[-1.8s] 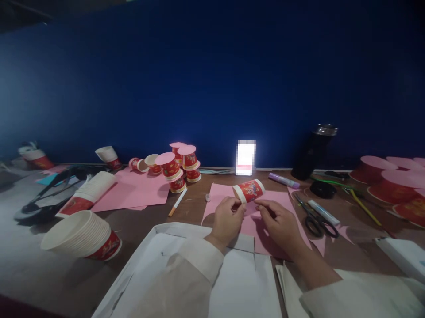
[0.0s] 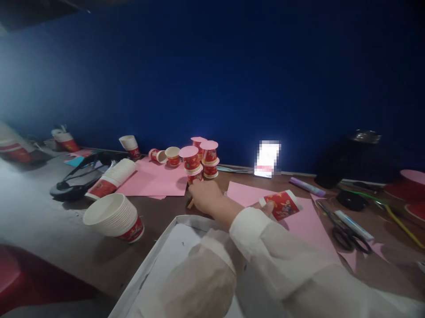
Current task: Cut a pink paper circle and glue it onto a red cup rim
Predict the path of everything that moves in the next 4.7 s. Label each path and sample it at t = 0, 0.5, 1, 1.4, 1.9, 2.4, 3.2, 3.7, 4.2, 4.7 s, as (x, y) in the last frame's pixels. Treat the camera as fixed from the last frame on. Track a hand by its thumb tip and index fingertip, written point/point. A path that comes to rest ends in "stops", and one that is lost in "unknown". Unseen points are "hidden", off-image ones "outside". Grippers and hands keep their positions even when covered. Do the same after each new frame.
red paper cup: hidden hidden (269, 201) (268, 194) (264, 192) (257, 190) (258, 190) (259, 193) (265, 199) (265, 199)
white marker with orange end: hidden (188, 199) (299, 186) (315, 202) (294, 214) (293, 216) (289, 218) (287, 220) (285, 238) (297, 210)
orange marker cap: (190, 205) (180, 200) (344, 182) (364, 206) (322, 199) (311, 194) (299, 194) (295, 195) (271, 211) (271, 205)
right hand: (191, 201)/(191, 193) (184, 204)/(184, 193) (292, 186)/(289, 186) (322, 195)/(315, 207) (307, 201)/(294, 213) (303, 199)/(288, 199) (295, 201)/(281, 199) (291, 201)/(278, 199) (273, 215)/(265, 225) (284, 215)/(277, 210)

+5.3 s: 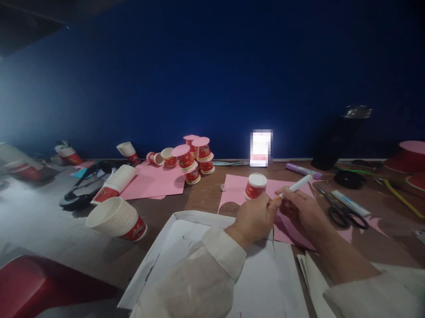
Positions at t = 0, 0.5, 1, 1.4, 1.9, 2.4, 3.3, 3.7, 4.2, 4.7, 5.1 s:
red paper cup: (256, 187) (256, 187) (256, 187) (256, 187) (256, 187) (274, 184) (257, 180) (256, 179) stops
white marker with orange end: (296, 185) (292, 186) (335, 183) (312, 185) (291, 192) (300, 189) (305, 193) (297, 206) (293, 209) stops
orange marker cap: (270, 197) (279, 201) (279, 200) (234, 194) (198, 188) stops
left hand: (279, 200)/(274, 211) (281, 200)/(275, 216) (280, 200)/(275, 214) (216, 175)/(223, 179) (264, 195)/(246, 173) (268, 193)/(257, 173) (252, 187)/(254, 187) (253, 187)/(255, 188) (253, 189)/(254, 188) (253, 187)/(256, 187) (259, 186)/(260, 189)
right hand: (282, 188)/(278, 194) (280, 186)/(280, 195) (318, 169)/(322, 187) (294, 179)/(292, 183) (274, 187)/(278, 176) (283, 180)/(282, 174) (292, 184)/(292, 170) (281, 196)/(273, 182) (273, 198)/(268, 188) (272, 197)/(273, 193) (271, 198)/(268, 190)

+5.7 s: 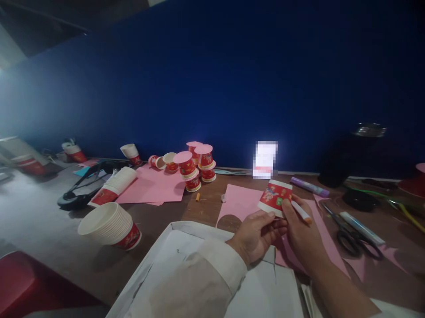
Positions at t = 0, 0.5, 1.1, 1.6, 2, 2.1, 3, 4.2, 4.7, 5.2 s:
red paper cup: (276, 198) (277, 199) (280, 207) (270, 196) (271, 197) (269, 196) (260, 190) (263, 195) stops
white marker with orange end: (299, 210) (300, 213) (306, 211) (313, 212) (311, 214) (311, 214) (308, 215) (293, 227) stops
left hand: (275, 212)/(278, 213) (263, 205)/(269, 206) (261, 207)/(265, 210) (266, 207)/(267, 207) (260, 205)/(260, 207) unknown
right hand: (284, 197)/(287, 194) (286, 199)/(284, 193) (290, 202)/(280, 200) (303, 195)/(298, 193) (296, 197)/(294, 195) (296, 197)/(293, 195) (295, 200)/(291, 195) (272, 215)/(273, 209) stops

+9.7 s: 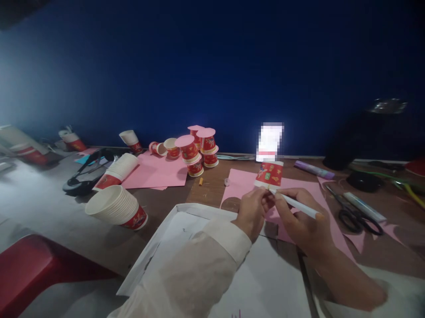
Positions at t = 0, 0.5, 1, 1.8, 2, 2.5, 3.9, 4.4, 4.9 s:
white marker with orange end: (297, 204) (314, 201) (311, 202) stops
left hand: (269, 187)/(269, 190) (270, 187)/(274, 188) (277, 187)/(278, 193) (276, 186)/(278, 189) (275, 186)/(277, 188) (272, 185)/(275, 187) (262, 183)/(268, 184) stops
right hand: (279, 196)/(278, 193) (291, 188)/(290, 188) (287, 189)/(287, 188) (286, 189)/(287, 189) stops

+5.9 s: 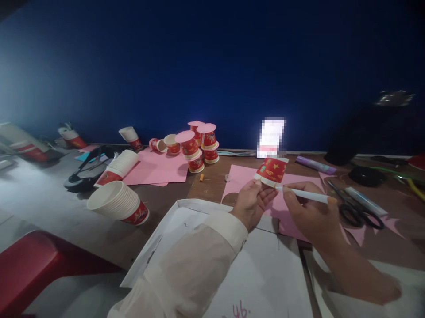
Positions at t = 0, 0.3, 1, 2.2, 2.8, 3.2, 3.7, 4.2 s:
red paper cup: (272, 171) (273, 171) (292, 179) (271, 173) stops
white marker with orange end: (307, 194) (307, 194) (326, 187) (310, 197) (305, 199) (303, 198) stops
left hand: (260, 179)/(267, 178) (261, 179)/(267, 177) (276, 187)/(284, 186) (280, 184)/(278, 189) (282, 188)/(276, 192) (282, 187)/(278, 191) (283, 187)/(279, 192) (284, 187)/(281, 192)
right hand: (285, 188)/(286, 191) (283, 189)/(285, 192) (306, 172)/(303, 173) (288, 188)/(285, 183) (280, 191)/(279, 189) (280, 191)/(279, 189) (281, 191)/(281, 187) (283, 189)/(282, 184)

